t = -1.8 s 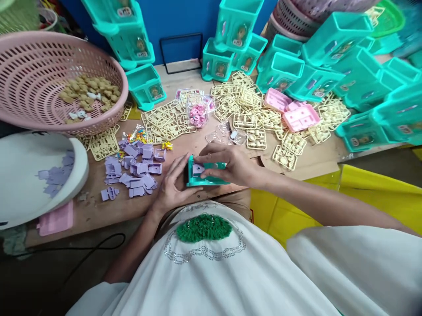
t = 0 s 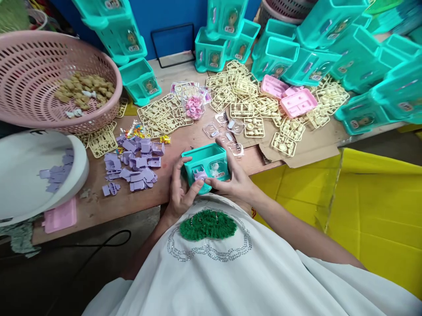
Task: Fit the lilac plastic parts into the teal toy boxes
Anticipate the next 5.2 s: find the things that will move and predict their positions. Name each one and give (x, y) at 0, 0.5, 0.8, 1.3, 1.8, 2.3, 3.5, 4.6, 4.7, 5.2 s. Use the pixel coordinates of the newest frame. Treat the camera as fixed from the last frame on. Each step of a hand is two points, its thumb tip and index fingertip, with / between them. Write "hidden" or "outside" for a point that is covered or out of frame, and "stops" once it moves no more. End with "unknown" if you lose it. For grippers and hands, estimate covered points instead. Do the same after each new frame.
teal toy box: (206, 167) (204, 157) (203, 157) (202, 156) (201, 157) (205, 157) (207, 159) stops
small lilac plastic part: (200, 176) (196, 153) (196, 154) (194, 153) (194, 153) (196, 154) (201, 158) (210, 135) stops
left hand: (200, 179)/(190, 158) (204, 173)/(185, 143) (204, 170)/(188, 144) (205, 171)/(188, 145) (205, 170)/(188, 146) (203, 174)/(187, 145) (203, 177)/(186, 146) (207, 160)/(205, 151) stops
right hand: (203, 180)/(215, 138) (197, 159)/(190, 148) (196, 158)/(187, 151) (194, 159)/(187, 157) (195, 156)/(186, 156) (200, 157)/(190, 150) (203, 163)/(197, 154) (214, 137)/(208, 126) stops

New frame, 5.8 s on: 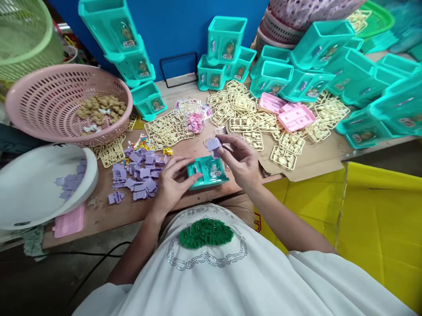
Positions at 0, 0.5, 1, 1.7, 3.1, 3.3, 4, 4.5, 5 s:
small lilac plastic part: (213, 145) (225, 145) (209, 159) (206, 156) (206, 158) (196, 166) (197, 170) (197, 170) hidden
left hand: (200, 175)/(196, 163) (201, 173)/(198, 165) (203, 185)/(192, 165) (192, 175)/(199, 159) (202, 186)/(191, 156) (204, 187)/(191, 158) (205, 187)/(192, 158) (205, 188)/(192, 158) (202, 189)/(193, 159)
right hand: (216, 150)/(214, 140) (231, 149)/(223, 139) (213, 163)/(207, 149) (211, 161)/(208, 146) (210, 162)/(204, 147) (202, 169)/(191, 158) (200, 172)/(190, 168) (203, 179)/(189, 170) (197, 173)/(200, 179)

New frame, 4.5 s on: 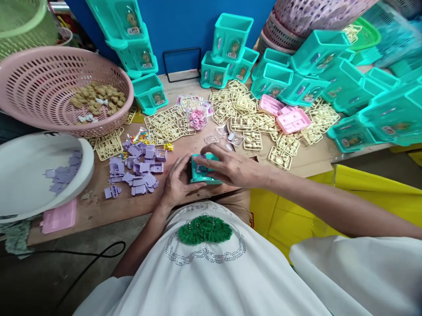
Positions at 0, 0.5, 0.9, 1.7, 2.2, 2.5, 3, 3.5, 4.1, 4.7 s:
teal toy box: (208, 170) (209, 172) (210, 174) (210, 171) (210, 170) (208, 169) (214, 172) (213, 178) (211, 177) (207, 167)
small lilac plastic part: (200, 165) hidden hidden (203, 164) (200, 165) (201, 164) (203, 172) (205, 184) (202, 181) (212, 178)
left hand: (205, 184)/(193, 154) (202, 184)/(194, 154) (202, 186)/(195, 156) (203, 185)/(194, 153) (204, 185)/(195, 152) (204, 184)/(194, 152) (205, 186)/(194, 156) (203, 188)/(196, 169) unknown
right hand: (206, 174)/(192, 165) (200, 167)/(203, 174) (199, 175)/(201, 175) (209, 162)/(201, 164) (210, 176)/(201, 174) (214, 176)/(199, 171) (209, 182)/(220, 143) (208, 190)/(224, 149) (206, 185)/(223, 149) (209, 182)/(209, 175)

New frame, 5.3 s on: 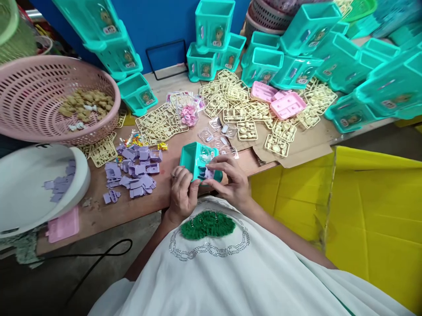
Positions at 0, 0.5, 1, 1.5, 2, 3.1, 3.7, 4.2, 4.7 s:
teal toy box: (200, 163) (200, 163) (201, 165) (197, 166) (205, 162) (204, 164) (204, 168) (202, 172) (203, 175)
small lilac plastic part: (207, 173) (205, 175) (209, 173) (191, 170) (199, 170) (202, 173) (196, 172) stops
left hand: (195, 180)/(195, 187) (195, 180)/(195, 184) (198, 180)/(197, 186) (179, 170)/(182, 171) (197, 176)/(196, 170) (202, 175)/(198, 172) (190, 167)/(192, 161) (192, 167)/(192, 174) (191, 166)/(191, 173)
right hand: (204, 179)/(205, 168) (206, 181)/(201, 167) (210, 179)/(205, 165) (202, 181)/(198, 163) (203, 176)/(197, 166) (206, 179)/(199, 169) (205, 174)/(205, 154) (197, 172)/(201, 149) (196, 176)/(203, 161)

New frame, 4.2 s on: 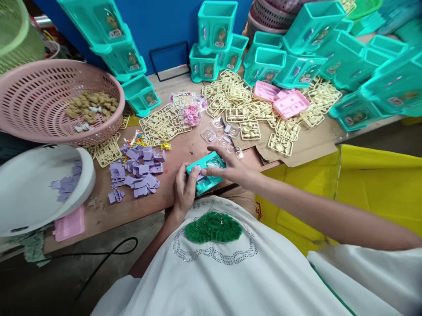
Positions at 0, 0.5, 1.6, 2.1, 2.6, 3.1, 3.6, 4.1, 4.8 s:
teal toy box: (206, 172) (207, 174) (207, 186) (201, 171) (202, 167) (203, 165) (200, 162) (202, 159) (202, 157)
small lilac plastic part: (198, 174) (200, 174) (199, 183) (192, 168) (198, 176) (200, 178) (214, 174) stops
right hand: (201, 172)/(205, 149) (201, 175)/(207, 160) (204, 192)/(197, 178) (195, 170)/(193, 149) (205, 183)/(203, 155) (204, 182)/(217, 141) (212, 179)/(210, 168) (210, 179)/(208, 172) (213, 178)/(211, 173)

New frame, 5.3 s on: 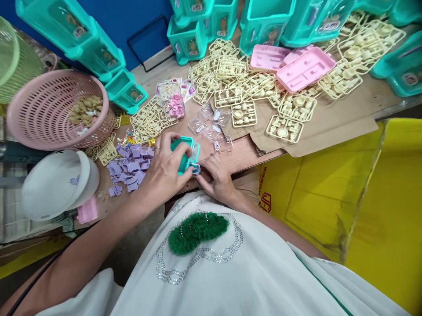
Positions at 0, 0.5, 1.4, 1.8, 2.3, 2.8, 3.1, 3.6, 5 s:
teal toy box: (186, 154) (185, 156) (187, 154) (187, 154) (178, 153) (171, 152) (168, 154) (164, 155) (171, 164)
small lilac plastic part: (195, 169) (198, 169) (198, 169) (197, 168) (182, 166) (169, 161) (165, 161) (160, 162) (165, 169)
left hand: (190, 165)/(193, 157) (191, 167)/(183, 135) unknown
right hand: (196, 173)/(193, 168) (197, 174)/(192, 166) (198, 173)/(193, 167) (196, 173)/(193, 167) (182, 171)/(177, 158) (169, 166)/(164, 159) (163, 166)/(163, 161) (161, 166)/(160, 162) (172, 179)/(168, 178)

